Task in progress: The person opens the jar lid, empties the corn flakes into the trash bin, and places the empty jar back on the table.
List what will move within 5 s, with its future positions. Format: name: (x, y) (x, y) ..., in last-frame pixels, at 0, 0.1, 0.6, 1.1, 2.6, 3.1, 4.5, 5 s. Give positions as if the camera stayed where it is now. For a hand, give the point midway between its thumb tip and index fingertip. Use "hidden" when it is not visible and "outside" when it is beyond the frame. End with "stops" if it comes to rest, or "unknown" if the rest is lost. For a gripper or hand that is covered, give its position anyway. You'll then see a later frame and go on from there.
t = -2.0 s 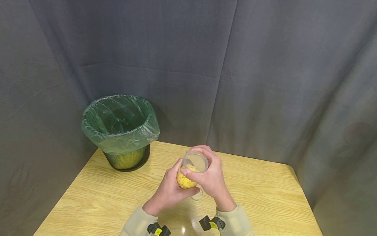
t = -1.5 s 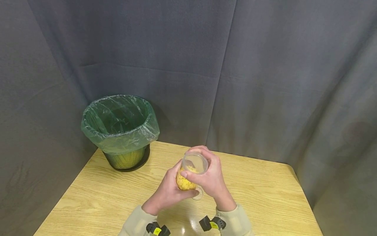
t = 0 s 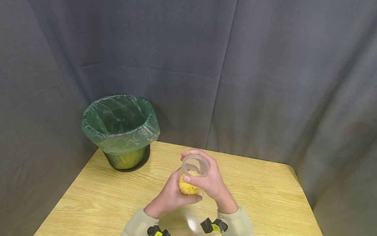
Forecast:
left hand: (201, 180) (201, 177) (197, 172) (202, 181) (201, 178) (199, 172) (200, 175) (201, 179)

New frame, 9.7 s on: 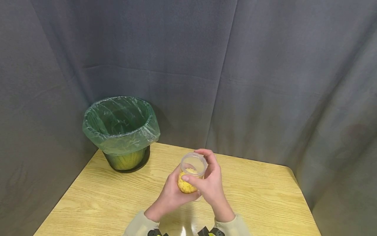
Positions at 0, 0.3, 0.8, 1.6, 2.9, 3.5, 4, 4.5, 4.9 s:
clear plastic jar of corn flakes: (190, 178) (189, 177) (192, 179) (188, 175) (177, 170) (172, 167) (162, 160) (149, 154) (137, 150)
large translucent jar lid: (194, 164) (193, 164) (201, 161) (208, 159) (207, 163) (202, 168) (205, 164) stops
left hand: (199, 174) (199, 174) (200, 179) (196, 178) (185, 172) (182, 169) (173, 163) (161, 156) (149, 152)
right hand: (190, 161) (190, 160) (197, 158) (203, 156) (203, 160) (198, 163) stops

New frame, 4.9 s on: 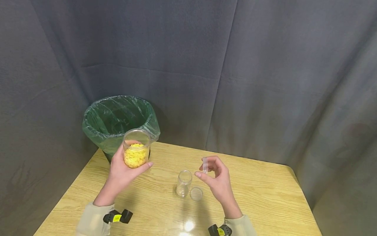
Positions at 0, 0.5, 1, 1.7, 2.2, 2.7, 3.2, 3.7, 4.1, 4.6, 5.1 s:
clear plastic jar of corn flakes: (137, 149) (123, 145) (113, 145) (103, 140) (100, 135) (98, 131) (95, 127) (94, 126) (94, 124) stops
large translucent jar lid: (206, 165) (208, 165) (211, 167) (213, 169) (214, 169) stops
left hand: (149, 151) (136, 146) (123, 141) (112, 136) (110, 134) (108, 133) (103, 130) (101, 127) stops
right hand: (200, 164) (202, 162) (204, 162) (205, 164) (206, 163) (207, 164) stops

